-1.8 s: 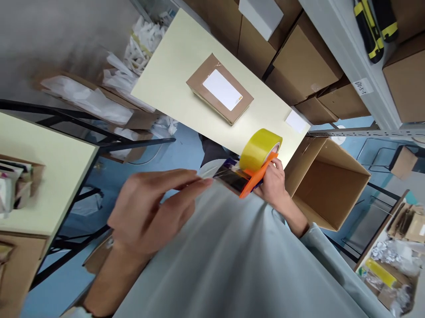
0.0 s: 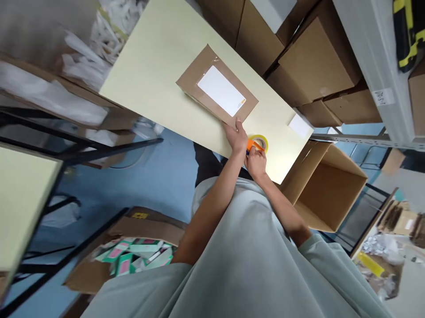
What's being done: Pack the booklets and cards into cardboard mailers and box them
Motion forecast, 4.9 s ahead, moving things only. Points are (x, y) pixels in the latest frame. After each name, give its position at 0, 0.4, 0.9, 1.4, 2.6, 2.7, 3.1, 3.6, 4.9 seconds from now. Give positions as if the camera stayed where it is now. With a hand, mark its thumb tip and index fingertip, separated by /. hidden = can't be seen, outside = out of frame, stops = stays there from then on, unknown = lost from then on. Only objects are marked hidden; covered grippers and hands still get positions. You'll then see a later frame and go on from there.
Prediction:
orange and blue tape dispenser with yellowish tape: (256, 145) (243, 151) (273, 133) (249, 123) (272, 154) (273, 141) (253, 132) (229, 151) (264, 115)
brown cardboard mailer with white label: (218, 88) (221, 93) (226, 98) (222, 102) (224, 115) (225, 116) (219, 120) (214, 115) (221, 120)
left hand: (238, 115)/(230, 113) (230, 120)/(223, 118) (232, 122)/(225, 122) (216, 127)/(210, 121) (208, 94)/(208, 98) (209, 94)/(209, 99) (216, 94)/(216, 98) (237, 144)/(236, 138) (232, 155)/(235, 150)
right hand: (244, 152)/(250, 150) (241, 161)/(246, 157) (275, 142)/(278, 137) (258, 132)/(256, 126) (270, 160)/(273, 155) (274, 148)/(277, 143) (259, 141)/(258, 133) (236, 161)/(232, 156) (263, 119)/(267, 122)

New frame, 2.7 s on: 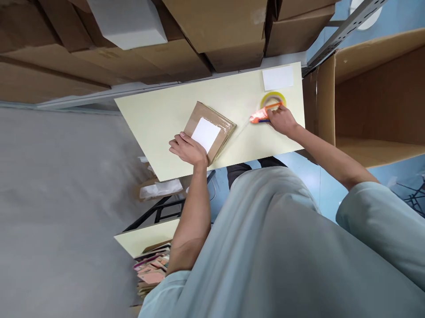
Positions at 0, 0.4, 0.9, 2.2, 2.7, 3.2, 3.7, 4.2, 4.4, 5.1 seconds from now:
orange and blue tape dispenser with yellowish tape: (268, 109) (245, 119) (241, 150) (232, 99) hidden hidden outside stops
brown cardboard mailer with white label: (209, 133) (208, 139) (197, 144) (204, 143) (180, 158) (180, 158) (188, 142) (201, 141) stops
left hand: (180, 134)/(186, 134) (183, 130)/(189, 130) (230, 148)/(228, 143) (235, 159)/(235, 153) unknown
right hand: (268, 120)/(269, 111) (250, 126)/(245, 120) (245, 158)/(241, 155) (225, 114)/(234, 109) unknown

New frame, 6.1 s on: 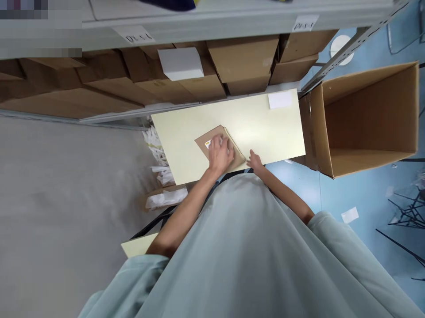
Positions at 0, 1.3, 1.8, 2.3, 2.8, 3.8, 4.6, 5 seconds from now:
brown cardboard mailer with white label: (221, 148) (226, 141) (226, 138) (227, 140) (235, 138) stops
white adhesive label: (280, 100) (280, 100) (280, 100) (280, 100) (280, 100) (275, 99) (281, 93) (262, 97)
left hand: (234, 147)/(230, 137) (209, 139)/(212, 144) (210, 155)/(209, 145) (205, 151)/(206, 145) (213, 131)/(212, 132) (267, 106)/(265, 104) (270, 88)/(266, 94) (253, 91)/(253, 99)
right hand: (248, 149)/(241, 154) (246, 134)/(245, 137) (247, 150)/(245, 143) (247, 144)/(250, 137) (249, 135)/(253, 124) (287, 102)/(284, 103) (281, 97)/(276, 98) (272, 106)/(266, 94)

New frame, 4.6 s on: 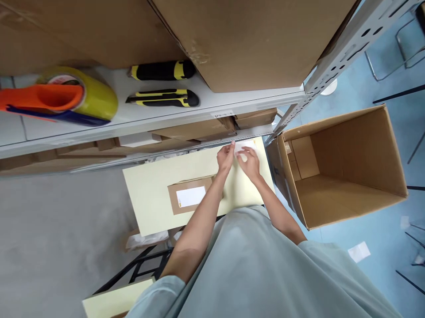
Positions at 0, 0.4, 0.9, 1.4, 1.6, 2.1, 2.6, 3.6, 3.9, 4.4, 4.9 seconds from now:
white adhesive label: (243, 148) (224, 152) (223, 155) (210, 189) (205, 205) (149, 269) outside outside outside outside hidden
left hand: (231, 144)/(231, 148) (215, 148)/(213, 157) (215, 148)/(215, 159) (202, 185)/(201, 186) (196, 196)/(197, 194) (162, 295)/(179, 257) outside outside outside unknown
right hand: (241, 153)/(238, 153) (240, 156)/(234, 144) (239, 155)/(234, 144) (223, 156)/(228, 155) (210, 206)/(222, 198) (161, 268)/(188, 245) outside outside outside unknown

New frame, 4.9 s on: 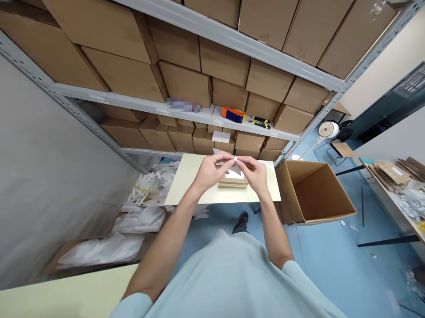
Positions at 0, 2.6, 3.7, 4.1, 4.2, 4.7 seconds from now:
white adhesive label: (229, 163) (231, 151) (240, 159) (237, 165) (237, 164) (235, 169)
left hand: (238, 160)/(236, 162) (197, 144)/(196, 149) (237, 160)/(236, 164) (229, 166)/(224, 166) (229, 167)/(226, 170) (226, 170)/(224, 172)
right hand: (236, 162)/(233, 160) (234, 151)/(236, 157) (246, 157)/(244, 159) (245, 163)/(246, 166) (245, 163)/(247, 166) (243, 167)/(245, 171)

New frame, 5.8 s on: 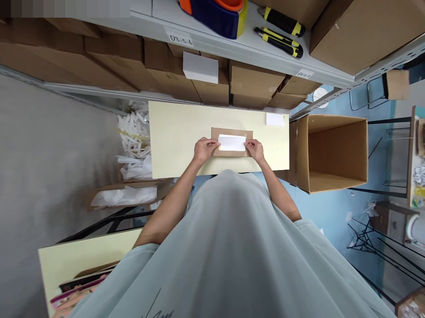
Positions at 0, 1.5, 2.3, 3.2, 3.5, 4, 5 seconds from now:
brown cardboard mailer with white label: (232, 142) (232, 142) (232, 142) (260, 172) (288, 187) (326, 201) (315, 154)
white adhesive label: (232, 143) (231, 142) (233, 138) (268, 164) (300, 181) (339, 198) (317, 148)
left hand: (219, 144)/(218, 144) (231, 150)/(230, 138) (218, 154)/(205, 141) (246, 164)/(246, 161) (279, 180)/(277, 173) (323, 198)/(316, 189) unknown
right hand: (244, 143)/(245, 145) (236, 148)/(236, 136) (246, 155)/(253, 150) (273, 188)/(277, 182) (298, 207)/(301, 201) (336, 224)/(334, 219) (325, 157)/(324, 157)

